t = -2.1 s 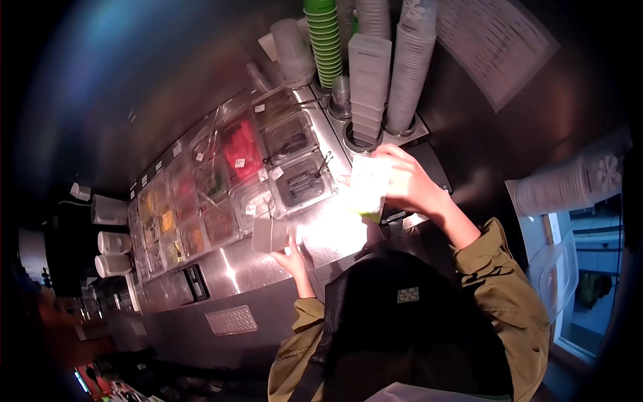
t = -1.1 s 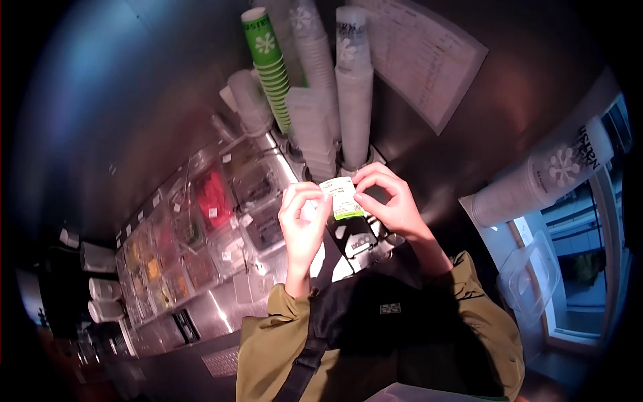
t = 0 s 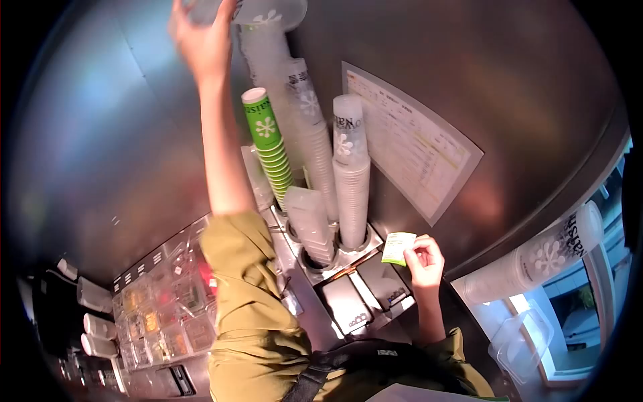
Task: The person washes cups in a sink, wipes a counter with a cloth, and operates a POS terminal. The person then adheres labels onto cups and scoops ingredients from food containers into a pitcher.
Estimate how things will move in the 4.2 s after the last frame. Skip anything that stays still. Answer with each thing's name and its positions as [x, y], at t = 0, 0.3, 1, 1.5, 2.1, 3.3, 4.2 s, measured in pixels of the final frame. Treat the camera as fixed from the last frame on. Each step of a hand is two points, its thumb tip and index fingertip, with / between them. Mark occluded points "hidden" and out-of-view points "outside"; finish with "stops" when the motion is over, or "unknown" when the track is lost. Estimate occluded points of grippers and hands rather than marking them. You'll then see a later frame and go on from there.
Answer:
square translucent pitcher: [253, 359] [253, 359] [253, 359] [253, 359] [253, 359] [190, 354] [201, 353]
white and green order label: [398, 248] [419, 281] [409, 396] [400, 401] hidden hidden hidden
tall frosted plastic cup with logo: [209, 10] [296, 225] [372, 387] outside outside [183, 384] [183, 384]
clear food container lid with sticker: hidden hidden hidden hidden hidden [173, 264] [169, 246]
long-handled metal ladle: hidden hidden hidden hidden hidden [184, 243] [185, 259]
left hand: outside [333, 286]/[287, 273] outside/[395, 390] outside/[405, 396] outside [179, 343]/[177, 341] [190, 342]/[189, 345]
right hand: [405, 252]/[410, 249] [423, 278]/[431, 273] [419, 394]/[425, 389] outside/[409, 359] [300, 384]/[291, 360] [180, 261]/[177, 258] [195, 238]/[195, 233]

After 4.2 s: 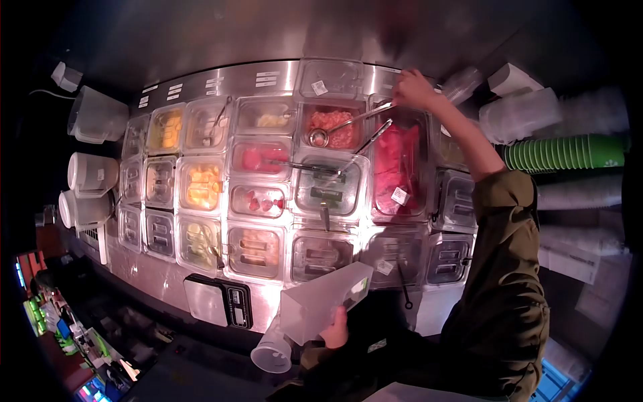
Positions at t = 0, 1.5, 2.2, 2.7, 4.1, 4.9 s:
square translucent pitcher: [321, 301] [333, 295] [344, 293] [340, 294] [308, 132] [285, 138]
long-handled metal ladle: [352, 121] [345, 144] [360, 131] [339, 139] [447, 155] [448, 108]
left hand: [339, 307]/[321, 299] [351, 307]/[334, 300] [362, 308]/[346, 297] [367, 310]/[341, 296] [308, 156]/[286, 128] [285, 172]/[255, 152]
right hand: [397, 103]/[398, 95] [377, 156]/[377, 157] [386, 146]/[386, 145] [355, 142]/[361, 136] [494, 193]/[494, 181] [498, 175]/[489, 177]

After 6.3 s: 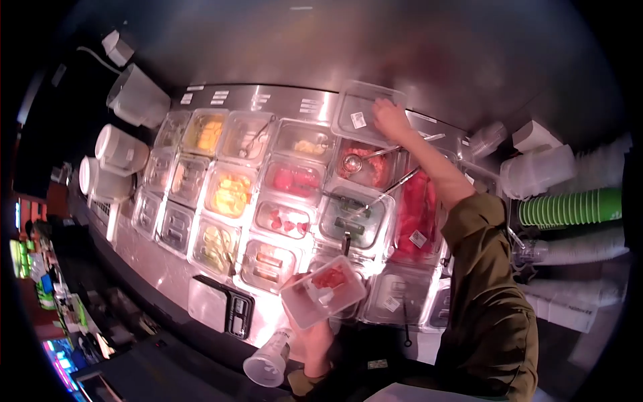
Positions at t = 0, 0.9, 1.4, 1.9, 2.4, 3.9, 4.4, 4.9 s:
square translucent pitcher: [323, 292] outside [131, 377] [79, 297] [57, 237] [65, 179] stops
tall frosted plastic cup with logo: [269, 360] [273, 362] [199, 358] [75, 245] [60, 211] [65, 178] stops
clear food container lid with sticker: [367, 114] [247, 335] hidden hidden hidden hidden hidden hidden
clear shaker cup: hidden hidden hidden hidden hidden [64, 163] [60, 176] [55, 201]
left hand: [321, 302]/[295, 279] outside [135, 387]/[123, 378] [80, 302]/[78, 302] [58, 239]/[56, 240] [66, 157]/[67, 151] [60, 168]/[62, 163] [52, 207]/[48, 200]
right hand: [378, 122]/[377, 111] [287, 363]/[277, 337] [212, 355]/[225, 346] [87, 257]/[88, 246] [66, 219]/[67, 208] [63, 166]/[66, 162] [55, 179]/[60, 172] [59, 195]/[60, 202]

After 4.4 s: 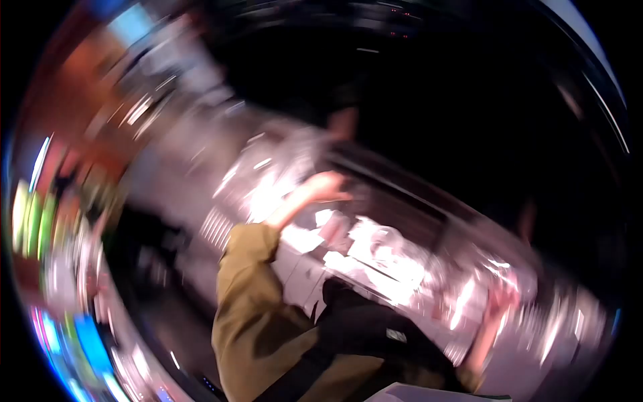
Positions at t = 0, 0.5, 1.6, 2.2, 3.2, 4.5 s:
clear shaker cup: [498, 276] [426, 345] [392, 398] [381, 389] [364, 380] [432, 359]
metal ice scoop: hidden hidden hidden hidden [435, 278] [465, 267]
left hand: [348, 201]/[347, 182] [445, 369]/[417, 357] [414, 398]/[369, 399] [402, 391]/[357, 390] [383, 383]/[343, 378] [447, 360]/[418, 352]
right hand: [515, 290]/[513, 271] [456, 326]/[428, 336] [476, 296]/[460, 299] [493, 241]/[486, 238] [445, 282]/[447, 282] [479, 283]/[476, 283]

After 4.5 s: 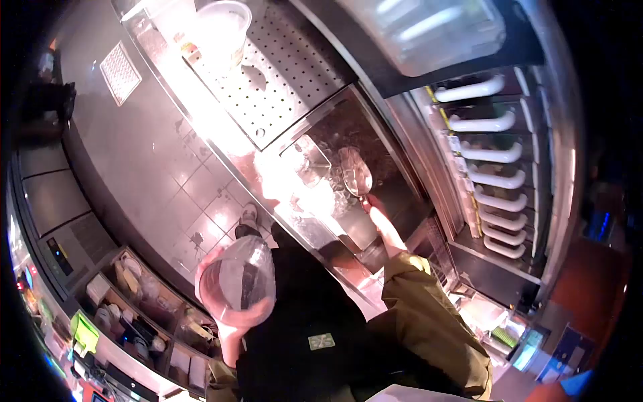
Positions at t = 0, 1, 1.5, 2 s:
clear shaker cup: [239, 282] [211, 180] [382, 327] [456, 377]
metal ice scoop: [356, 175] [353, 171] [372, 227] hidden
left hand: [269, 297]/[213, 257] [233, 211]/[185, 146] [362, 344]/[400, 311] [443, 381]/[468, 372]
right hand: [365, 204]/[363, 202] [368, 193]/[366, 190] [386, 242]/[381, 237] [423, 375]/[423, 373]

